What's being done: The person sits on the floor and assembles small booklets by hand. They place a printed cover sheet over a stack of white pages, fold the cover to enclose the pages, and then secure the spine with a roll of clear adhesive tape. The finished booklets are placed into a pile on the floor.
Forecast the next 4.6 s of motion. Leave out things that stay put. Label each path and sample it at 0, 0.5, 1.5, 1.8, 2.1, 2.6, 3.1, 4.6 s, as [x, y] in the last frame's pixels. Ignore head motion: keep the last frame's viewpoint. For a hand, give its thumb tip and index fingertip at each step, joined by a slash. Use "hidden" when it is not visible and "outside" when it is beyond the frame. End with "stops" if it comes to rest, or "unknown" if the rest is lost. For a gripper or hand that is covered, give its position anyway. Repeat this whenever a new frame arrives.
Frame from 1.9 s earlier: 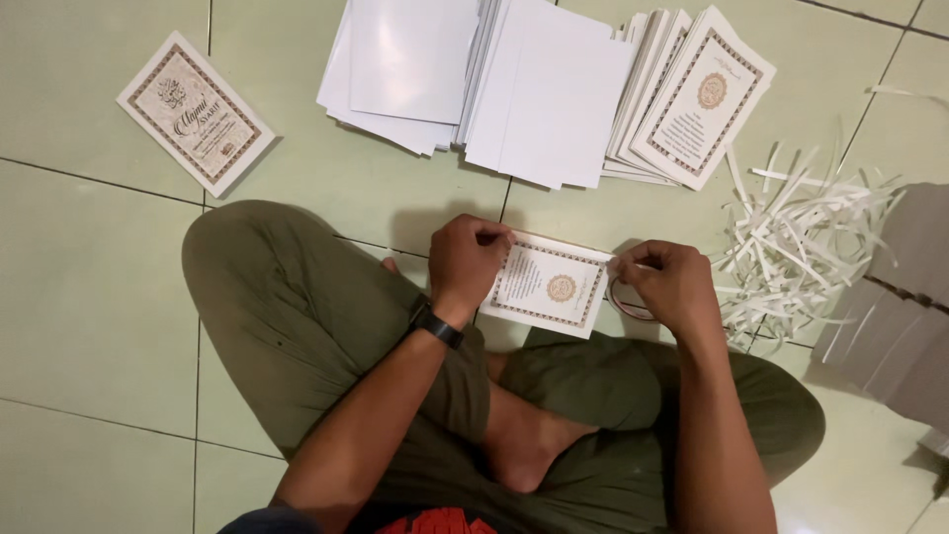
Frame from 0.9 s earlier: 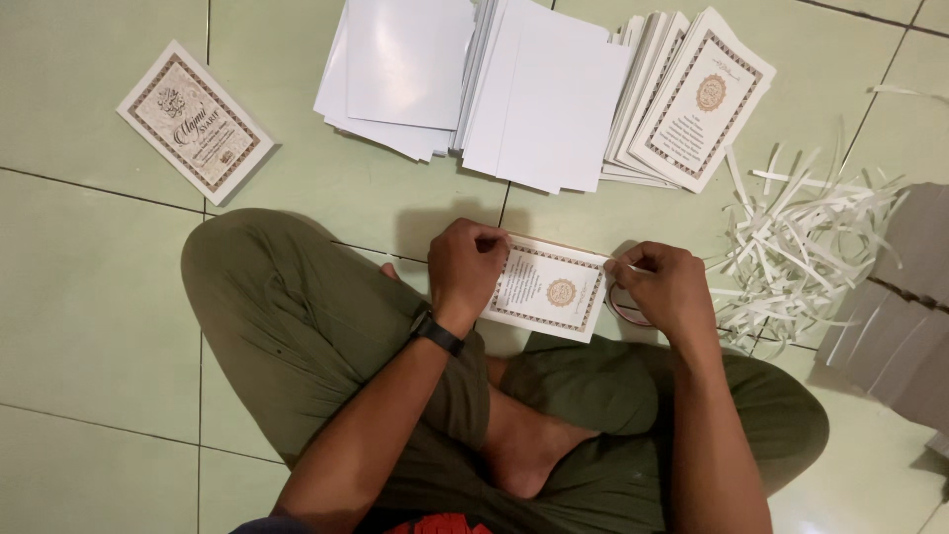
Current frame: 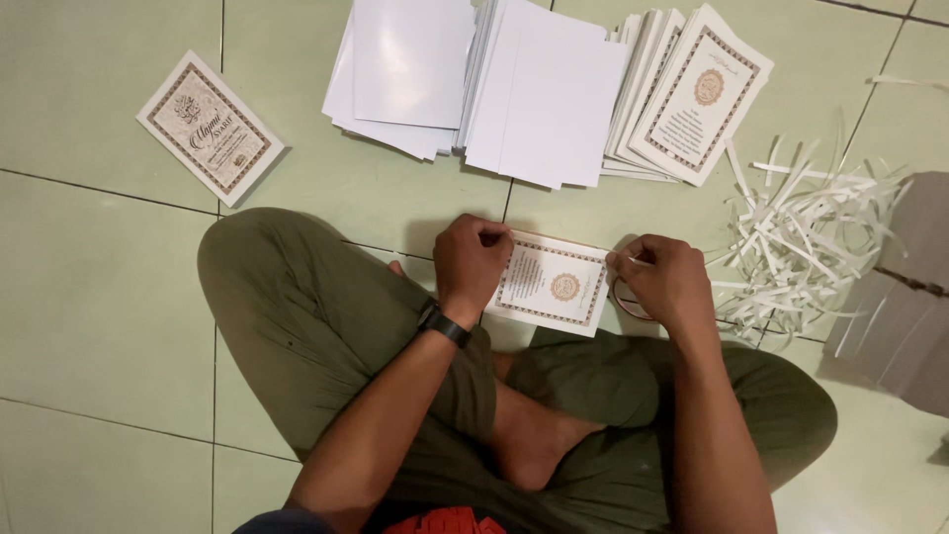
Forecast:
booklet with gold medallion page: [550, 283] [550, 287] [554, 295] [555, 295] [555, 288] [560, 296] [560, 298] [538, 324]
left hand: [503, 231]/[502, 230] [502, 240]/[505, 241] [538, 236]/[526, 221] [575, 250]/[567, 250] [580, 239]/[585, 239] [609, 255]/[606, 260] [611, 247]/[611, 247] [652, 354]/[646, 335]
right hand: [615, 260]/[622, 262] [617, 267]/[623, 265] [628, 273]/[628, 271] [625, 271]/[625, 268] [629, 268]/[631, 264] [625, 266]/[622, 262] [624, 264]/[625, 256] [670, 332]/[726, 280]

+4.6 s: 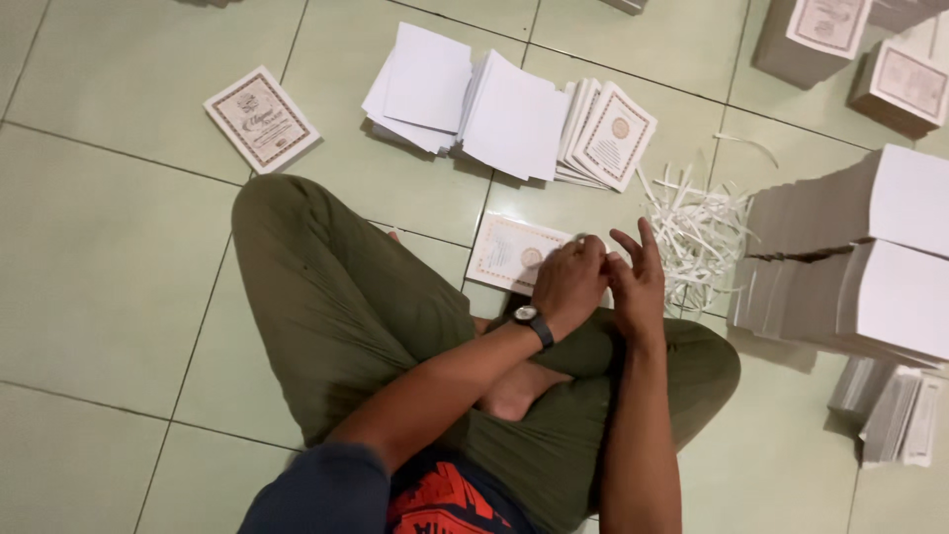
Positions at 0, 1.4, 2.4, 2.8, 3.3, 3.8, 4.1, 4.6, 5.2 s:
booklet with gold medallion page: [519, 254] [499, 256] [503, 253] [514, 252] [521, 251] [525, 256] [521, 249] [529, 256] [526, 256]
folded white sheet with ornate gold print inside: [519, 122] [519, 122] [519, 122] [519, 122] [519, 122] [529, 120] [544, 125] [696, 283] [683, 274]
white tape backing strip: hidden hidden [510, 201] [760, 213] [707, 250] hidden hidden hidden hidden
left hand: [604, 270]/[599, 251] [473, 222]/[473, 225] [475, 228]/[474, 228] [487, 233]/[468, 237] [492, 229]/[479, 219] [480, 222]/[484, 221] [481, 194]/[485, 189] [513, 285]/[522, 265] [536, 217]/[545, 197]
right hand: [615, 255]/[648, 221] [494, 215]/[502, 219] [522, 198]/[522, 193] [779, 229]/[783, 220] [718, 254]/[716, 243] [557, 178]/[545, 152] [561, 152]/[569, 154] [718, 305]/[708, 321] [716, 298]/[706, 313]

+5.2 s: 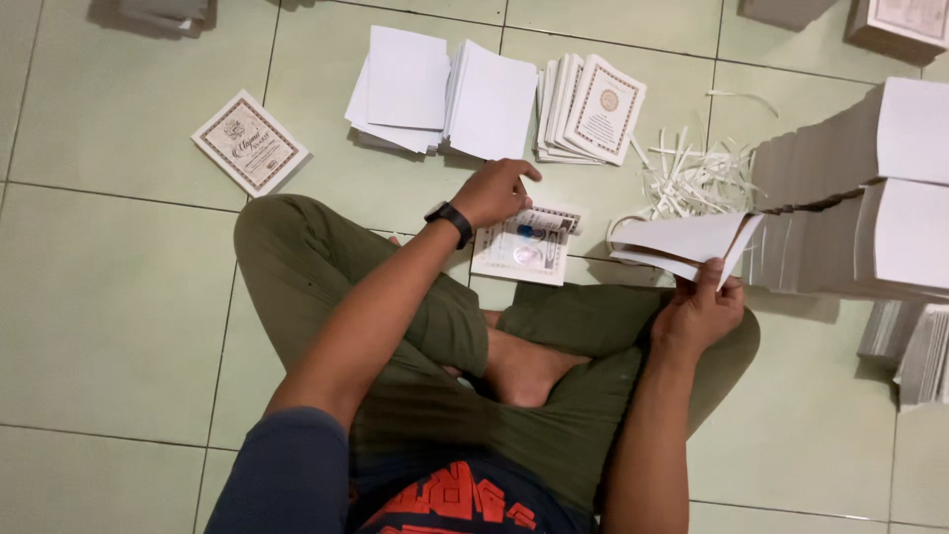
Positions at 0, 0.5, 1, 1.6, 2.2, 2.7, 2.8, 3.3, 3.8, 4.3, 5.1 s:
booklet with gold medallion page: [525, 245] [522, 246] [525, 222] stops
folded white sheet with ornate gold print inside: [687, 242] [688, 245] [579, 301] [571, 287] [574, 315] [580, 320] [582, 319] [575, 317] [578, 322] [584, 325] [587, 328]
left hand: [529, 205]/[535, 183] [559, 196]/[538, 214] [573, 278]/[585, 246] [514, 246]/[521, 253] [505, 294]/[525, 292] [512, 306]/[534, 292] [512, 304]/[537, 290] [504, 309]/[525, 295] [506, 319]/[526, 305] [510, 324]/[530, 309] [514, 327]/[531, 319]
right hand: [722, 263]/[714, 278] [719, 265]/[714, 282] [614, 294]/[630, 313] [675, 317]/[716, 262] [647, 314]/[646, 309] [658, 300]/[658, 298] [658, 297]/[657, 295] [651, 291]/[649, 287] [659, 294]/[654, 291] [663, 299]/[658, 292] [665, 302]/[664, 299]

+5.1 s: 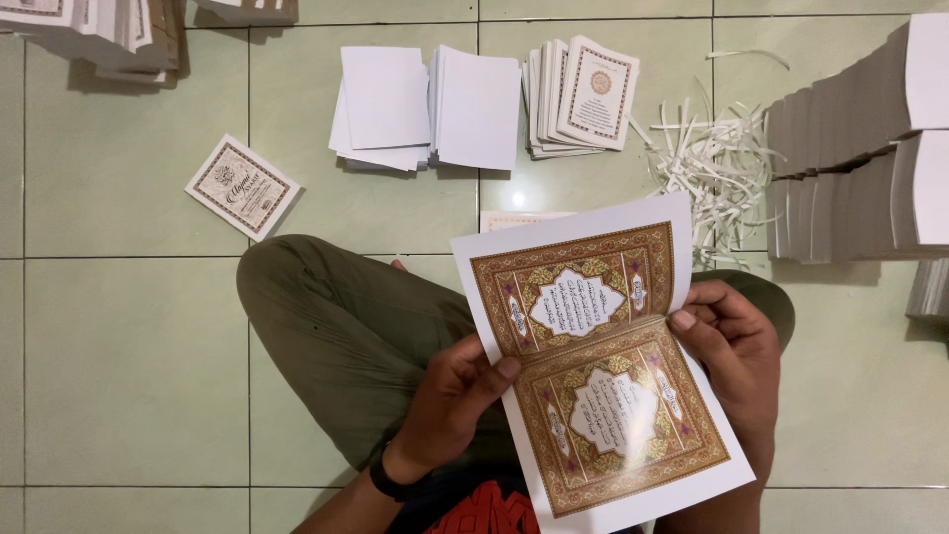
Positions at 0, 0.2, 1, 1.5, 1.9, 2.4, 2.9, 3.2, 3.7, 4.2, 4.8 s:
folded white sheet with ornate gold print inside: [595, 349] [594, 349] [575, 365] [541, 297] [530, 253] [530, 244] stops
left hand: [514, 364]/[533, 349] [513, 364]/[533, 347] [480, 330]/[510, 338] [495, 251]/[479, 245] [483, 231]/[477, 222] [485, 230]/[476, 224] [485, 222]/[474, 216] stops
right hand: [674, 317]/[672, 313] [675, 316]/[671, 310] [663, 325]/[658, 332] [593, 275]/[613, 250] [575, 236]/[590, 215] [572, 231]/[579, 223] stops

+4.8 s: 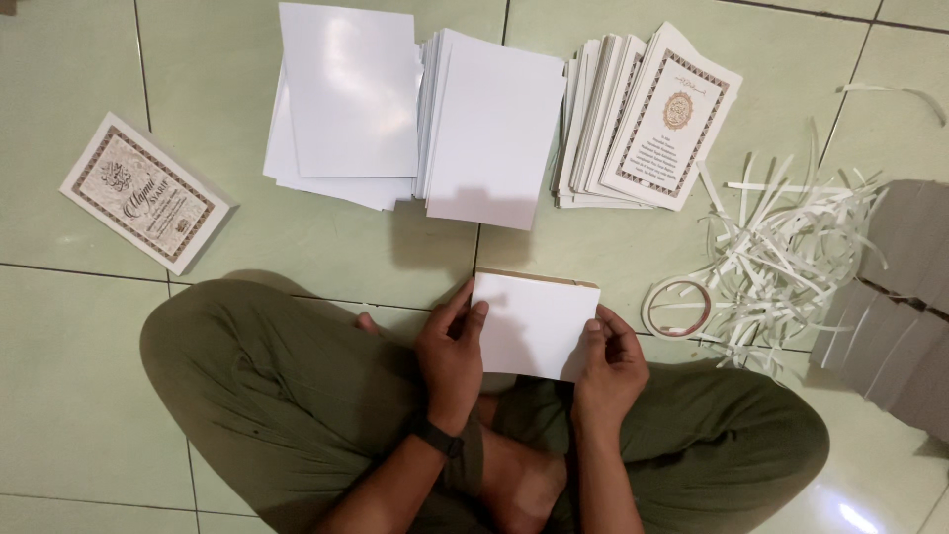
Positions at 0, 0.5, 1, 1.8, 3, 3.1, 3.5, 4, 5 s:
booklet with gold medallion page: [538, 279] [538, 279] [538, 279] [534, 294] [534, 298] [531, 296] [523, 306] [530, 291] [600, 393]
folded white sheet with ornate gold print inside: [534, 328] [532, 328] [531, 327] [532, 315] [531, 323] [530, 322] [523, 333] [530, 313] [611, 436]
left hand: [481, 304]/[471, 280] [480, 305]/[470, 280] [480, 306]/[468, 281] [481, 292]/[451, 262] [478, 288]/[473, 289] [469, 290]/[469, 283] [509, 307]/[478, 297] [463, 285]/[468, 290] [559, 496]/[551, 436]
right hand: [592, 323]/[599, 309] [594, 324]/[600, 310] [591, 324]/[598, 309] [574, 321]/[616, 308] [600, 294]/[605, 301] [619, 302]/[614, 303] [536, 307]/[598, 316] [616, 293]/[610, 301] [713, 477]/[713, 434]

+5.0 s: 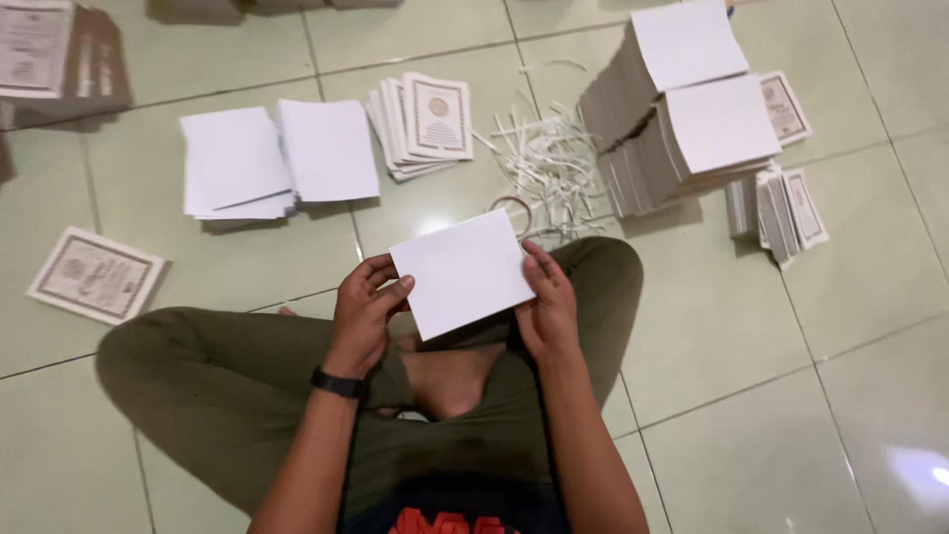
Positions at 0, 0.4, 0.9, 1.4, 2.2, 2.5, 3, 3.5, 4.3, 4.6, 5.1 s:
booklet with gold medallion page: [463, 274] [594, 298] [710, 302] [681, 249] [673, 244] [672, 245] [672, 245] hidden hidden hidden hidden
folded white sheet with ornate gold print inside: [463, 274] [593, 297] [712, 300] [683, 248] [675, 243] stops
booklet with Majmu Syarif title page: [96, 276] [96, 276] [96, 276] [96, 276] [96, 276] [96, 276] [96, 276] [96, 276] [97, 283] [74, 274] [264, 225]
left hand: [411, 279]/[399, 257] [547, 297]/[531, 273] [610, 346]/[592, 355] [610, 341]/[598, 350] [613, 338]/[598, 347] [601, 335]/[593, 341] [385, 307]/[383, 316] [384, 287]/[382, 298] [335, 296]/[334, 303] [340, 290]/[341, 292] [316, 240]/[356, 235]
right hand: [530, 261]/[527, 248] [615, 340]/[615, 305] [722, 316]/[728, 306] [689, 263]/[694, 255] [684, 262]/[694, 265] [685, 266]/[698, 267] [479, 204]/[468, 178] [310, 70]/[319, 49] [121, 272]/[128, 250] [81, 265]/[81, 240] [316, 240]/[291, 230]

